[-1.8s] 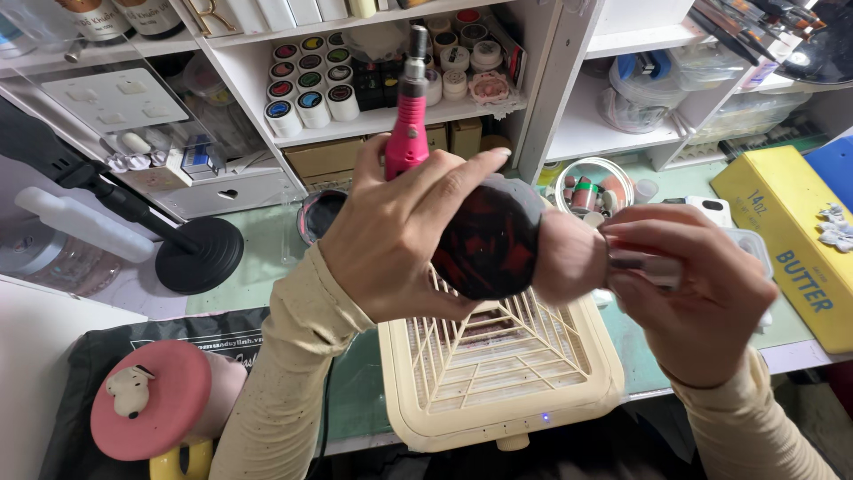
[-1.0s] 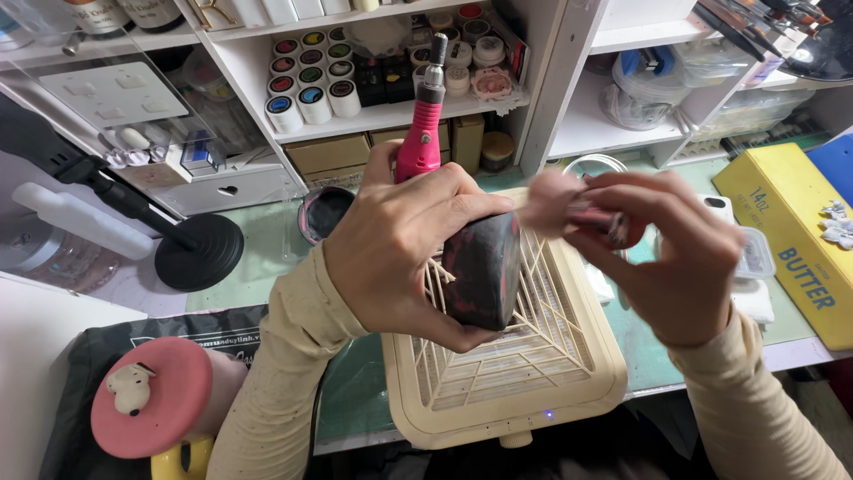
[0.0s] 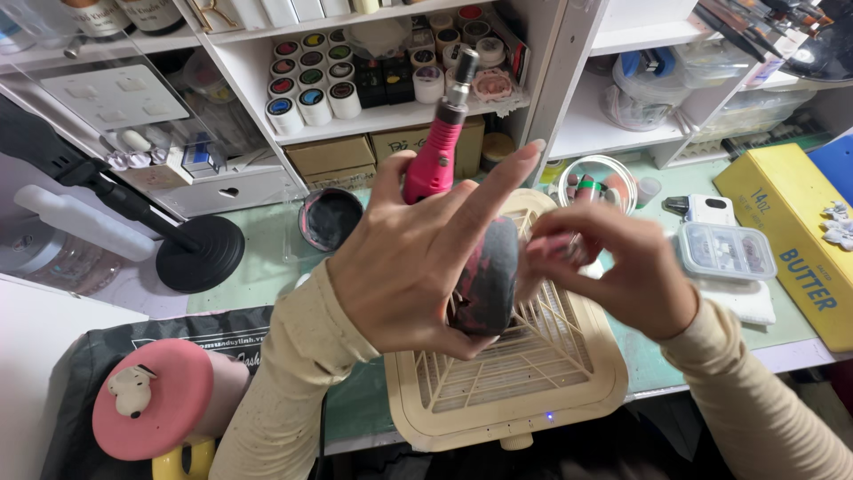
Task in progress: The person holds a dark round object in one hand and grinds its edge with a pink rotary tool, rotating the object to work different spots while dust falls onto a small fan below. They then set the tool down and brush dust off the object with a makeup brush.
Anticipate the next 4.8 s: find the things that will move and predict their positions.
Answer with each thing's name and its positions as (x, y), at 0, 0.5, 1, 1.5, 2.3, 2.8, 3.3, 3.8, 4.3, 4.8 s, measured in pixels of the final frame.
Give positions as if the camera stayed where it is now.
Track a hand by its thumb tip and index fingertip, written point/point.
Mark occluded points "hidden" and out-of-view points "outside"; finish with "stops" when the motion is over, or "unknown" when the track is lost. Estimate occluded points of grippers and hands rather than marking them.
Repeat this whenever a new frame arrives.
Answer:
black and red marbled bowl: (485, 277) (461, 254) (459, 264) (493, 246) (466, 253) (470, 242) (486, 255) (485, 252) (436, 215) (457, 249)
pink rotary tool: (431, 168) (399, 145) (415, 172) (412, 165) (423, 160) (419, 157) (425, 158) (418, 154) (357, 130) (406, 153)
pink makeup brush: (546, 256) (533, 279) (543, 225) (604, 342) (502, 241) (522, 215) (549, 243) (545, 264) (503, 278) (528, 252)
left hand: (498, 365)/(517, 141) (468, 332)/(457, 112) (456, 330)/(453, 117) (478, 330)/(466, 117) (480, 324)/(484, 167) (481, 315)/(492, 185) (471, 309)/(515, 192) (463, 317)/(508, 185) (435, 288)/(440, 152) (453, 295)/(476, 185)
right hand: (540, 269)/(537, 227) (543, 295)/(545, 254) (546, 242)/(553, 207) (565, 249)/(545, 278) (502, 281)/(539, 221) (513, 256)/(509, 221) (535, 273)/(532, 232) (534, 279)/(551, 225) (518, 305)/(509, 263) (541, 270)/(568, 219)

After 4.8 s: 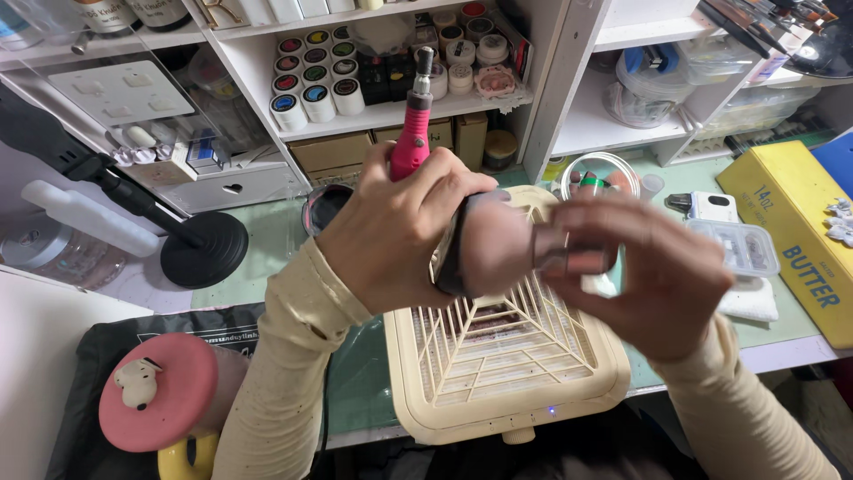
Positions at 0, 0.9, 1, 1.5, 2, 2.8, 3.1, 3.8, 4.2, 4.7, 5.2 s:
black and red marbled bowl: (460, 245) (486, 264) (477, 254) (470, 203) (451, 164) (453, 188) (482, 195) (535, 211) (502, 209) (536, 231) (519, 159)
pink rotary tool: (409, 149) (432, 152) (430, 157) (428, 106) (423, 263) (408, 258) (423, 270) (430, 307) (403, 261) (425, 268) (428, 266)
pink makeup brush: (530, 248) (557, 191) (549, 191) (557, 169) (535, 225) (539, 235) (525, 291) (625, 210) (609, 183) (619, 167) (628, 189)
left hand: (456, 291)/(479, 181) (475, 335)/(502, 191) (473, 327)/(496, 188) (463, 287)/(461, 136) (489, 217)/(431, 117) (456, 171)/(450, 154) (439, 146)/(459, 157) (494, 253)/(487, 249) (488, 253)/(475, 240) (498, 260)/(492, 255) (483, 218)/(470, 226)
right hand: (543, 266)/(571, 215) (583, 190)/(575, 120) (578, 185)/(567, 132) (577, 200)/(586, 158) (527, 253)/(559, 214) (542, 265)/(547, 236) (541, 266)/(534, 192) (660, 151)/(632, 181) (599, 179)/(624, 167) (633, 146)/(648, 149) (606, 239)/(637, 209)

